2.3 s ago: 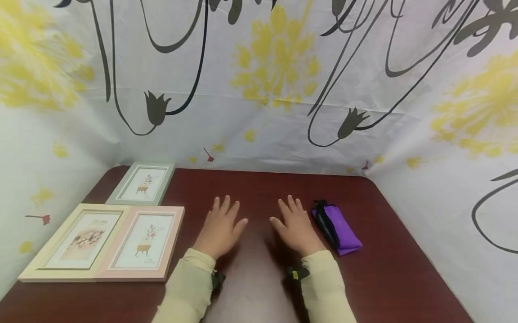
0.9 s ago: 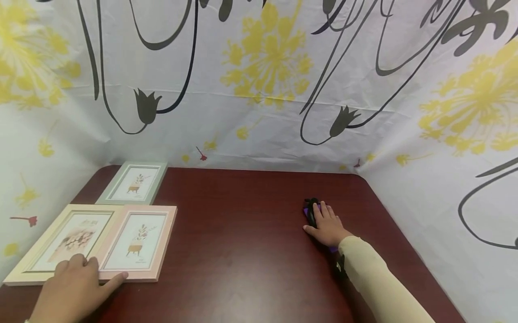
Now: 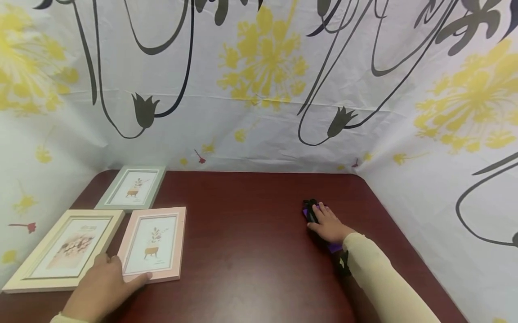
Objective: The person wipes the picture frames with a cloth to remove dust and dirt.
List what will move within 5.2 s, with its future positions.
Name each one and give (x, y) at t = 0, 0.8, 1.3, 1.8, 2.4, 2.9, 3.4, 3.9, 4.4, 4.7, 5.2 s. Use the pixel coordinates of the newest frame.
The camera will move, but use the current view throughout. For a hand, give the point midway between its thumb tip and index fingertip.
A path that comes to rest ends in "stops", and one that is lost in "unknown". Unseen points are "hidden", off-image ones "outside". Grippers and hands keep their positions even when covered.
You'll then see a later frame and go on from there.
pink picture frame: (152, 243) (200, 234) (219, 228) (232, 227) (243, 229) (243, 229) (247, 234) stops
purple and black cloth: (322, 224) (321, 226) (317, 232) (317, 233) (317, 233) (315, 233) (280, 224) (264, 223) (263, 224) (263, 226) (263, 245)
left hand: (136, 271) (184, 253) (201, 238) (218, 236) (227, 238) (229, 239) (231, 242) stops
right hand: (316, 214) (314, 217) (312, 224) (312, 225) (313, 226) (314, 223) (280, 216) (261, 219) (261, 219) (261, 223) (264, 244)

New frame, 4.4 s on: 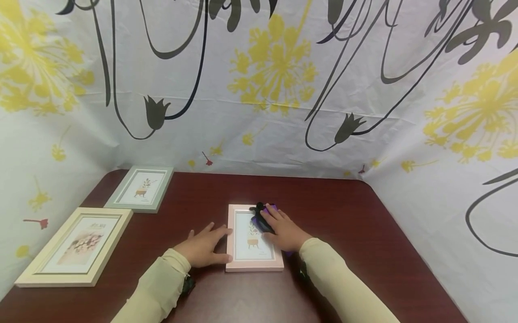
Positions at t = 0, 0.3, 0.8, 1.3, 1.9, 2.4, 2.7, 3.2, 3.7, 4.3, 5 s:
purple and black cloth: (270, 227) (269, 230) (269, 248) (269, 248) (268, 225) (269, 235) (269, 248) (269, 233) (268, 225) (270, 249) (275, 245)
right hand: (266, 223) (267, 227) (270, 247) (270, 247) (267, 220) (268, 234) (270, 248) (269, 230) (268, 223) (270, 249) (276, 244)

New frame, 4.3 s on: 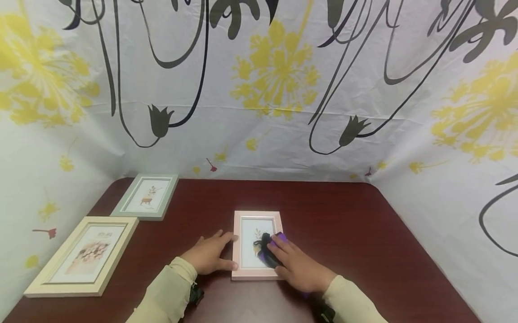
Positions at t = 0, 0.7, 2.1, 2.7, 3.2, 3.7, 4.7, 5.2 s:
purple and black cloth: (276, 255) (281, 250) (275, 275) (258, 277) (278, 274) (261, 277) (281, 276) (277, 272)
right hand: (276, 254) (281, 249) (280, 273) (259, 285) (281, 274) (257, 286) (280, 270) (277, 270)

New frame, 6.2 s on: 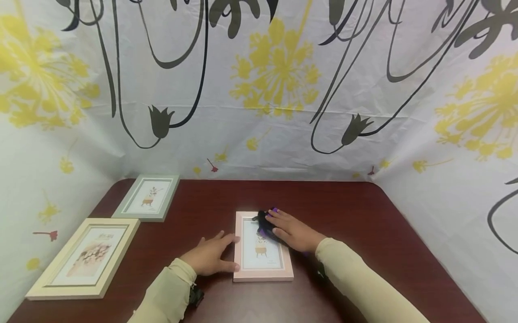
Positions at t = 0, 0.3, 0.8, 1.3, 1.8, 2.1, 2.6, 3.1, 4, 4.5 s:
purple and black cloth: (277, 231) (276, 231) (270, 225) (259, 223) (274, 226) (263, 224) (269, 226) (261, 224) (291, 223) hidden
right hand: (273, 226) (271, 226) (265, 222) (252, 224) (269, 223) (257, 224) (263, 225) (255, 226) (289, 213) unknown

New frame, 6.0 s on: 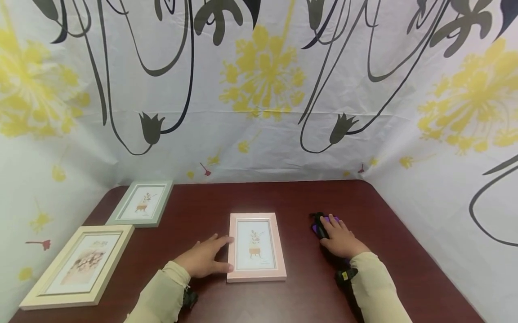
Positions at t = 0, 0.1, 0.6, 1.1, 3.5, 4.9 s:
pink picture frame: (255, 245) (257, 244) (270, 210) (279, 200) stops
cream picture frame: (84, 264) (84, 264) (84, 264) (84, 264) hidden (251, 267)
left hand: (239, 253) (241, 251) (257, 216) (267, 210) unknown

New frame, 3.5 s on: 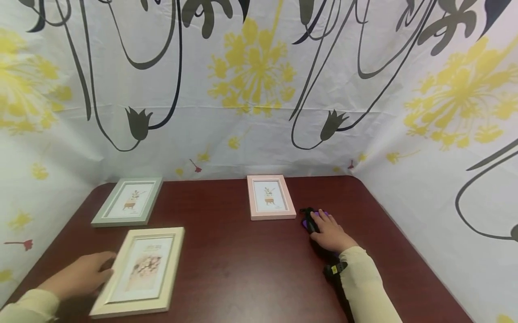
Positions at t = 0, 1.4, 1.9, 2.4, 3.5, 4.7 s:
purple and black cloth: (317, 226) (318, 227) (299, 222) (262, 241) (262, 251) (263, 275)
right hand: (316, 223) (317, 224) (297, 215) (262, 240) (262, 253) (261, 283)

